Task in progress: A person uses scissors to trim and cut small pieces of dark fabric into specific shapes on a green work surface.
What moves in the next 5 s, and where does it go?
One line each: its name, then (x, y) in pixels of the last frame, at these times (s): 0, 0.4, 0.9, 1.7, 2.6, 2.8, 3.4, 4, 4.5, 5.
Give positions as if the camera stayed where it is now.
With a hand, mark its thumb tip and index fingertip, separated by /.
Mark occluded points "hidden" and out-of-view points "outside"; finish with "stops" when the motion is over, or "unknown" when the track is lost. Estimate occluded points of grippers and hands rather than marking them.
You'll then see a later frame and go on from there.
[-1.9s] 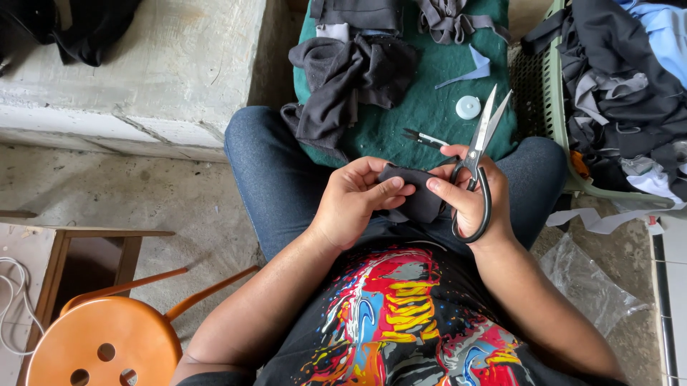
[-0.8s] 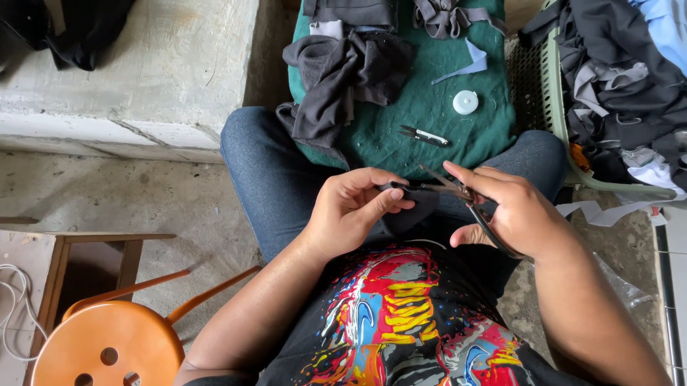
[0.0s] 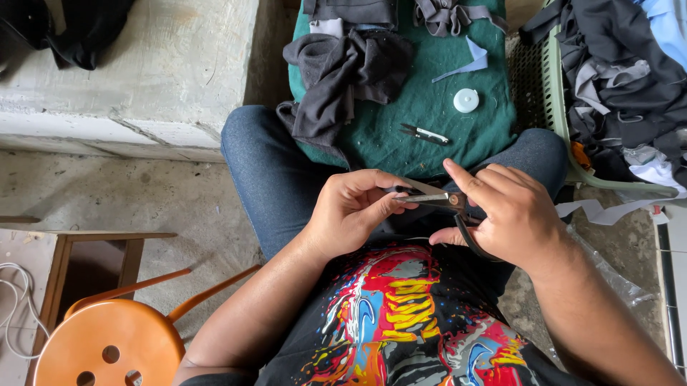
large black-handled scissors: (456, 202) (454, 202) (451, 202) (451, 203) (448, 206) (446, 206) (446, 206) (450, 200) (472, 181) (475, 177)
left hand: (400, 199)/(408, 192) (400, 196)/(407, 194) (402, 197)/(404, 195) (399, 197)/(405, 194) (403, 205)/(408, 204) (404, 206)/(408, 207) (406, 206)/(408, 210) (404, 203)/(412, 204) (399, 198)/(408, 197) (403, 197)/(403, 189)
right hand: (427, 243)/(449, 161) (426, 241)/(446, 162) (426, 226)/(439, 166) (427, 224)/(438, 171) (421, 247)/(430, 171) (417, 244)/(429, 171) (417, 234)/(432, 175) (422, 225)/(435, 175) (427, 215)/(435, 160) (426, 204)/(441, 161)

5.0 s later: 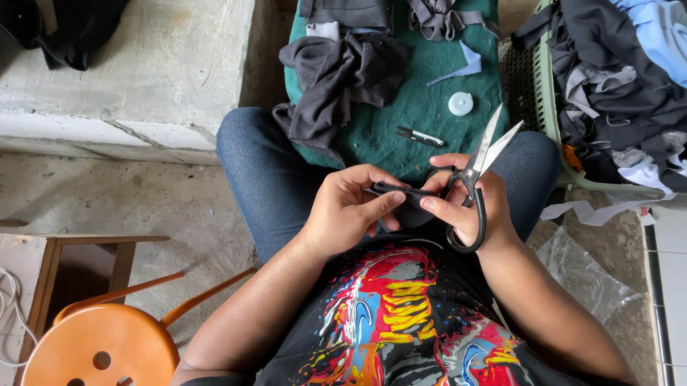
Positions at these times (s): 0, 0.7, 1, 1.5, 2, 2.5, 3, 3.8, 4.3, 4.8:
large black-handled scissors: (470, 178) (466, 173) (468, 173) (474, 164) (471, 163) (476, 165) (462, 162) (455, 169) (446, 181) (458, 175)
small dark fabric piece: (409, 205) (405, 205) (405, 204) (408, 199) (405, 198) (408, 196) (400, 190) (406, 186) (398, 190) (400, 196)
left hand: (400, 198)/(401, 190) (397, 195)/(397, 187) (398, 190)/(396, 180) (407, 190)/(411, 179) (379, 172)/(385, 190) (396, 183)/(396, 182) (388, 177)/(382, 175) (401, 192)/(402, 174) (400, 191)/(396, 186) (399, 192)/(398, 188)
right hand: (423, 204)/(437, 162) (420, 190)/(435, 159) (423, 190)/(438, 160) (425, 184)/(444, 150) (425, 183)/(442, 151) (429, 180)/(451, 147) (413, 173)/(438, 144) (409, 180)/(430, 147) (399, 195)/(416, 155) (410, 191)/(425, 156)

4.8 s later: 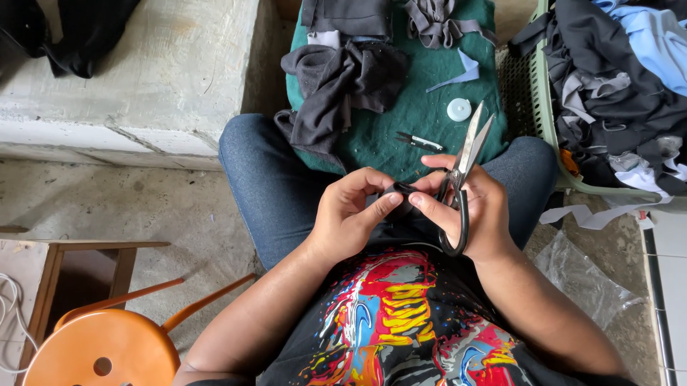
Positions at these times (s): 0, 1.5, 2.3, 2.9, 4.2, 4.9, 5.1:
large black-handled scissors: (457, 179) (456, 171) (440, 200) (434, 211) (429, 209) stops
small dark fabric piece: (400, 199) (394, 197) (388, 200) stops
left hand: (400, 196)/(398, 191) (398, 190)/(398, 189) (393, 195)/(393, 197) (394, 193)/(391, 197) (385, 184)/(389, 201) stops
right hand: (410, 195)/(425, 160) (410, 191)/(424, 160) (414, 225)/(415, 176) (413, 247)/(421, 177) (406, 233)/(419, 194) (404, 231)/(423, 203) (404, 232)/(425, 204)

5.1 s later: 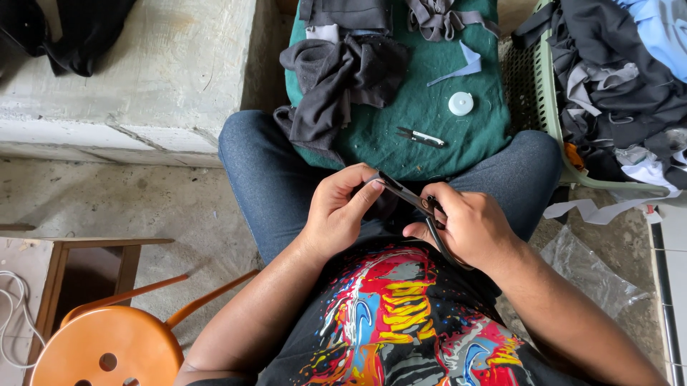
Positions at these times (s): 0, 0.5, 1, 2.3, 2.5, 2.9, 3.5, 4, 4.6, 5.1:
small dark fabric piece: (384, 200) (384, 200) (386, 200) (389, 203) (390, 204) (392, 205) (397, 211) (397, 210) stops
left hand: (380, 177)/(383, 199) (379, 180)/(382, 200) (379, 180)/(380, 201) (388, 184)/(388, 204) (388, 184)/(388, 204) (389, 185)/(387, 207) (399, 192)/(393, 213) (396, 191)/(393, 213) (396, 188)/(394, 210) (393, 190)/(397, 202)
right hand: (403, 229)/(424, 201) (404, 230)/(424, 202) (407, 224)/(426, 201) (399, 232)/(420, 199) (398, 229)/(420, 197) (399, 227)/(419, 198) (397, 245)/(417, 193) (396, 237)/(417, 197) (398, 231)/(418, 198) (404, 249)/(424, 189)

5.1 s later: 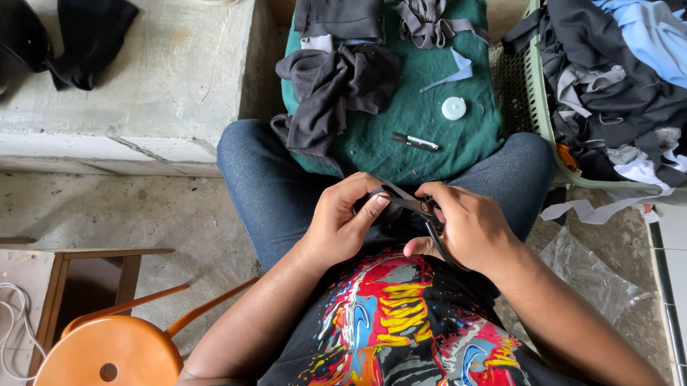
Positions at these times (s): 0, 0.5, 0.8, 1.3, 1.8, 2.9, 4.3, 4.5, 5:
left hand: (387, 193)/(391, 205) (380, 195)/(387, 207) (383, 196)/(389, 207) (383, 194)/(391, 206) (377, 191)/(383, 203) (379, 190)/(384, 204) (379, 189)/(381, 204) (375, 185)/(379, 198) (371, 185)/(379, 197)
right hand: (400, 251)/(419, 192) (397, 256)/(418, 191) (395, 248)/(422, 188) (394, 241)/(424, 187) (396, 236)/(424, 192) (394, 240)/(421, 189) (396, 241)/(418, 192) (399, 250)/(418, 187) (403, 231)/(418, 188)

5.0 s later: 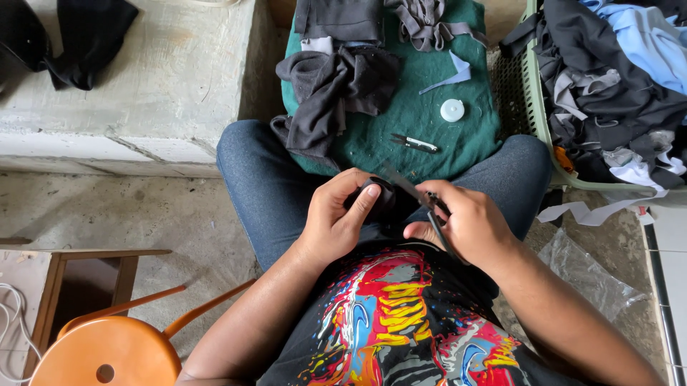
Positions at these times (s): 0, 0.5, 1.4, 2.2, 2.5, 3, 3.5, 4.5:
large black-handled scissors: (426, 203) (432, 192) (439, 185) (459, 162) (470, 164) (471, 167) (440, 179) (494, 156)
small dark fabric piece: (382, 197) (404, 203) (397, 197) (403, 198) (402, 197) (405, 195) stops
left hand: (372, 184)/(380, 195) (397, 196)/(411, 199) (375, 184)/(375, 185) (364, 182)/(377, 195) (362, 188)/(375, 190) (375, 188)/(382, 183) (408, 209)/(396, 193) (347, 169)/(339, 166)
right hand: (404, 229)/(418, 188) (400, 217)/(408, 179) (398, 208)/(411, 176) (427, 182)/(433, 155) (429, 185)/(438, 155) (424, 192)/(438, 155) (395, 203)/(413, 171) (455, 168)/(469, 143)

